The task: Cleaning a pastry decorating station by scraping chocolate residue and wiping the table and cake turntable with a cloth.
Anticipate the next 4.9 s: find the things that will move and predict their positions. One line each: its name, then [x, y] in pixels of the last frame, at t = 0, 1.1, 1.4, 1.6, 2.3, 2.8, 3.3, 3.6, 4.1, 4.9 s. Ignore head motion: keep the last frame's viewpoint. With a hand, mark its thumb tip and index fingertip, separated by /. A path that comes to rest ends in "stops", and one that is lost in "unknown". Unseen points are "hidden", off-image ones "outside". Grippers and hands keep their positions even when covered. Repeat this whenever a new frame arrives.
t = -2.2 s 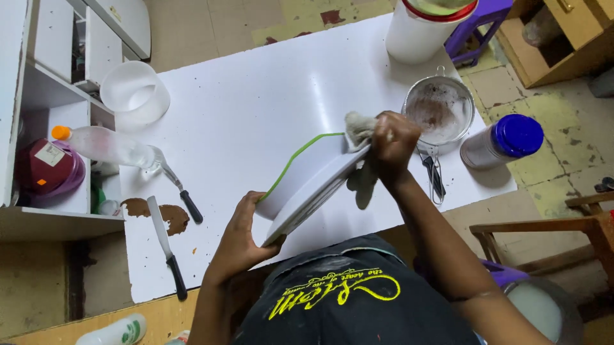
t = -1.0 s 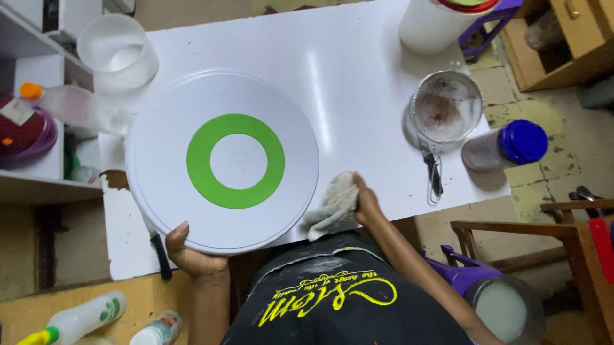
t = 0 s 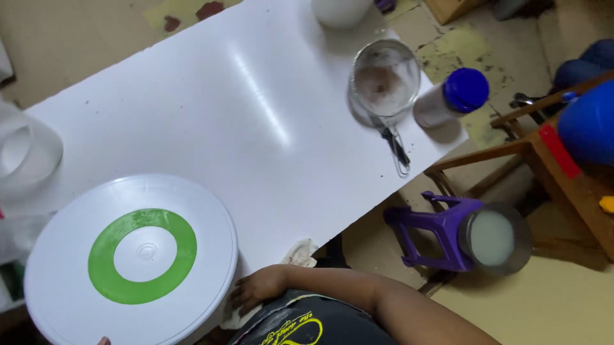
white cake turntable with green ring: [136, 259] [250, 159] [250, 151] stops
stained white cloth: [288, 264] [394, 202] [365, 172] [342, 172] [327, 180] [330, 175] [285, 232] stops
long knife with black handle: [141, 343] [141, 343] [141, 343] [141, 343] [141, 343] [141, 343] [141, 343] [141, 343] outside outside
left hand: [115, 336]/[113, 294] [247, 216]/[250, 210] [228, 245]/[232, 232] [212, 265]/[218, 252] [230, 256]/[234, 246] [241, 259]/[242, 248] [269, 250]/[267, 243] [206, 288]/[192, 285] [178, 311]/[171, 314] [180, 301]/[164, 304]
right hand: [249, 308]/[238, 317] [401, 201]/[406, 183] [368, 171]/[372, 149] [347, 168]/[346, 147] [327, 203]/[321, 173] [338, 198]/[328, 169] [311, 243]/[287, 229] [298, 242]/[280, 236] stops

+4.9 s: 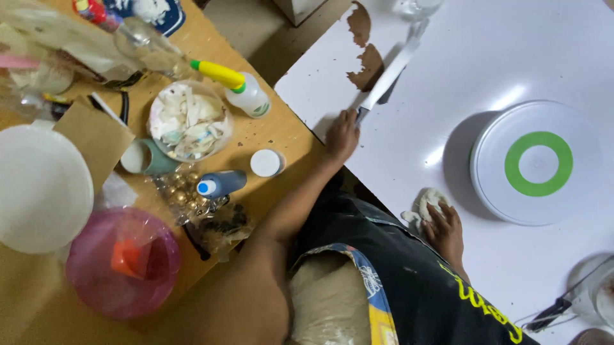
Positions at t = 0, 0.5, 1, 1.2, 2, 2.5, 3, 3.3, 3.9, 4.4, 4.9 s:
stained white cloth: [425, 208] [425, 206] [421, 191] [442, 153] [386, 152] [462, 290] outside [515, 297] [511, 272] [486, 258] [484, 256]
long knife with black handle: [379, 88] [375, 65] [380, 50] [380, 48] [386, 42] [370, 63] stops
offset spatula with black handle: [401, 69] [401, 69] [410, 53] [410, 50] [406, 54] [410, 64] stops
left hand: [356, 127]/[354, 114] [387, 100]/[387, 72] [370, 76]/[388, 57] [370, 74]/[387, 56] [367, 69]/[387, 53] [378, 102]/[383, 104] [480, 230]/[466, 229] [461, 271]/[498, 257] [460, 240]/[468, 236] [434, 175]/[441, 179] [468, 182]/[460, 175]
right hand: [422, 223]/[428, 207] [422, 221]/[427, 207] [429, 193]/[433, 176] [437, 139]/[457, 123] [340, 165]/[337, 157] [435, 273]/[435, 266] outside [520, 317]/[539, 303] [541, 287]/[563, 286] [480, 265]/[494, 255] [464, 259]/[486, 250]

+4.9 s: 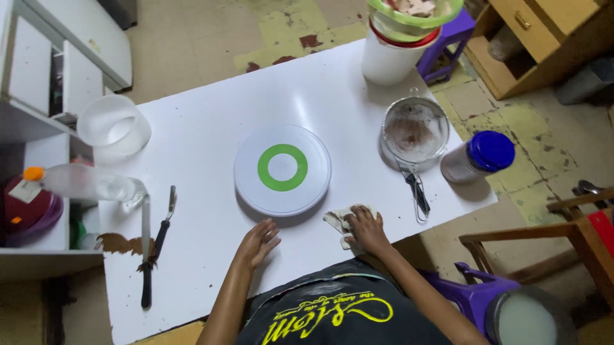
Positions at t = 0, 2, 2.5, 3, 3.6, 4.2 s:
white cake turntable with green ring: [282, 170] [282, 170] [282, 170] [271, 185] [271, 184] [277, 186]
stained white cloth: [348, 222] [354, 222] [346, 226] [359, 186] [322, 242] [357, 200]
right hand: [346, 239]/[344, 218] [352, 238]/[352, 216] [350, 243]/[342, 228] [364, 194]/[361, 183] [331, 249]/[322, 246] [396, 217]/[386, 222]

